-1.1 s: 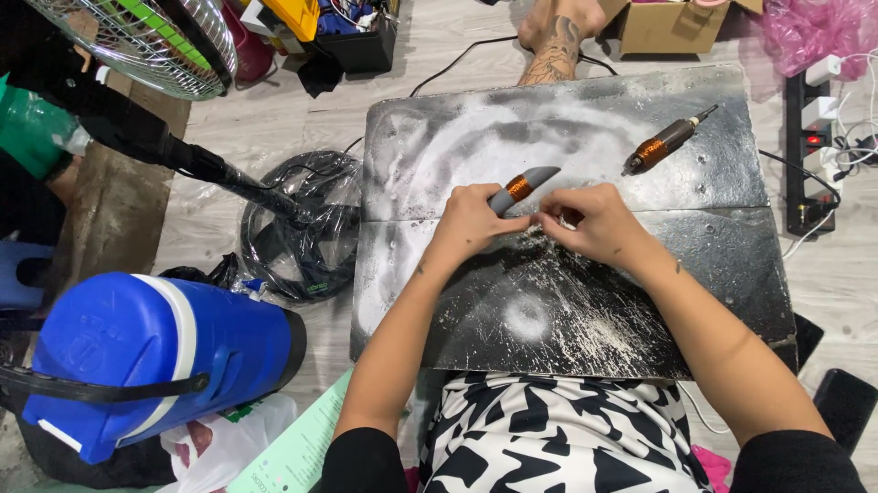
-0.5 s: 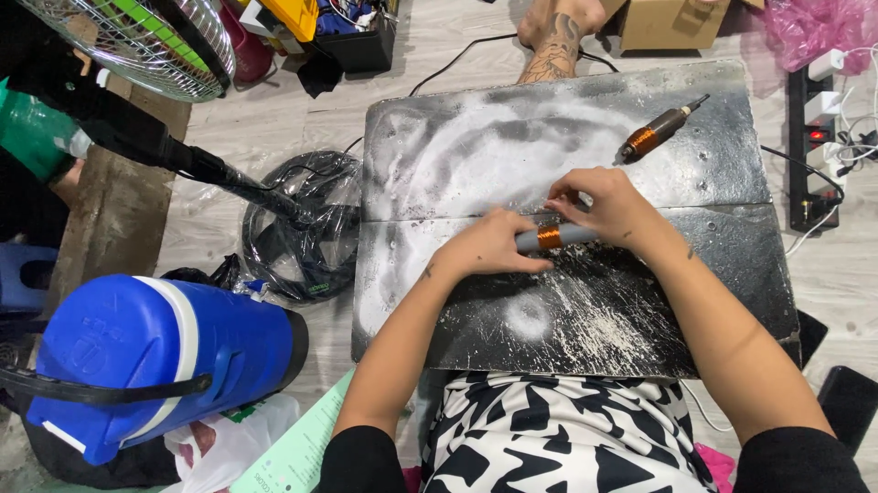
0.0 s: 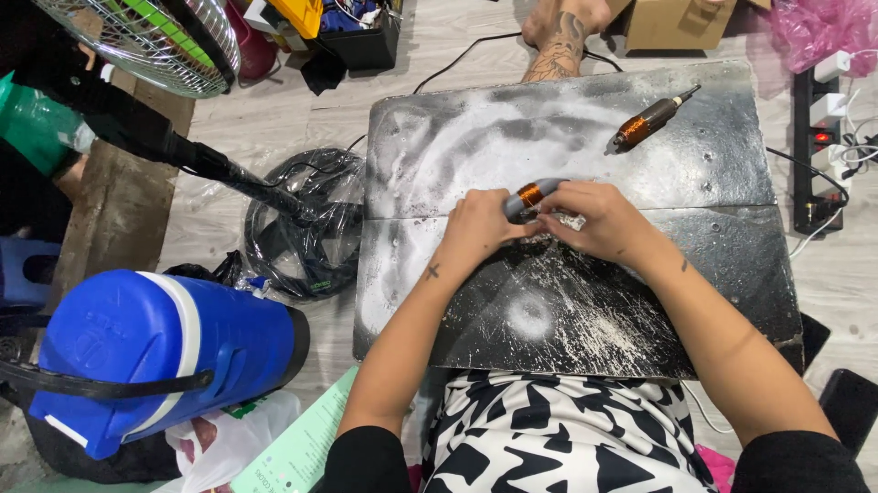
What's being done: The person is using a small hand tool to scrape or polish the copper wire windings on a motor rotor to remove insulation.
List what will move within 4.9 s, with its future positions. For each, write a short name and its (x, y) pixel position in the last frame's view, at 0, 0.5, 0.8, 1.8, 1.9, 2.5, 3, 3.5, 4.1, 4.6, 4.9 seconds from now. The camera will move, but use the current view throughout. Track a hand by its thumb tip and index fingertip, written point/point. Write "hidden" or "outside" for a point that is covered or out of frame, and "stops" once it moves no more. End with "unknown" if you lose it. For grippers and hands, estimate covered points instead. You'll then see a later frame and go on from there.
gray plastic tube with two copper windings: (514, 205) (518, 221) (538, 248) (512, 212) (513, 216) (513, 227) (516, 219) (530, 203) (522, 195) (514, 181) (513, 179)
left hand: (541, 226)/(508, 222) (548, 247)/(516, 240) (555, 276)/(523, 264) (536, 228)/(505, 235) (536, 236)/(503, 240) (532, 254)/(502, 256) (506, 180)/(543, 195) (513, 190)/(517, 143) (540, 208)/(539, 189) (532, 183)/(526, 165) (537, 184)/(521, 164)
right hand: (542, 217)/(540, 215) (550, 212)/(544, 203) (556, 194)/(557, 191) (538, 204)/(555, 214) (543, 209)/(538, 192) (554, 211)/(531, 180) (560, 198)/(554, 180) (558, 197)/(561, 174) (549, 196)/(552, 156) (548, 189)/(542, 187) (546, 197)/(546, 199)

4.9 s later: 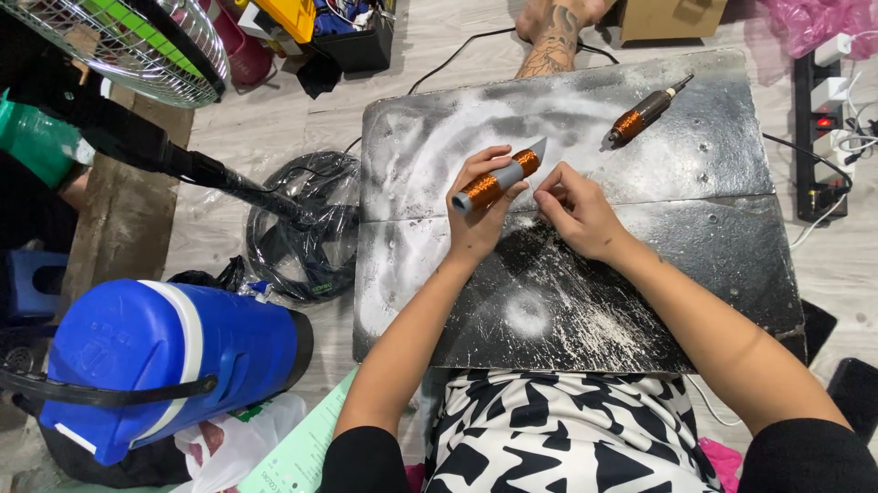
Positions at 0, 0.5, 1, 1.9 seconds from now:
dark motor rotor with copper coil and metal shaft: (641, 116) (641, 116) (641, 116) (603, 90)
left hand: (528, 181)/(511, 161) (522, 190)/(513, 167) (526, 191)/(532, 179) (540, 181)/(529, 184)
right hand: (539, 193)/(539, 195) (537, 194)/(531, 189) (556, 172)/(558, 171) (520, 213)/(537, 195)

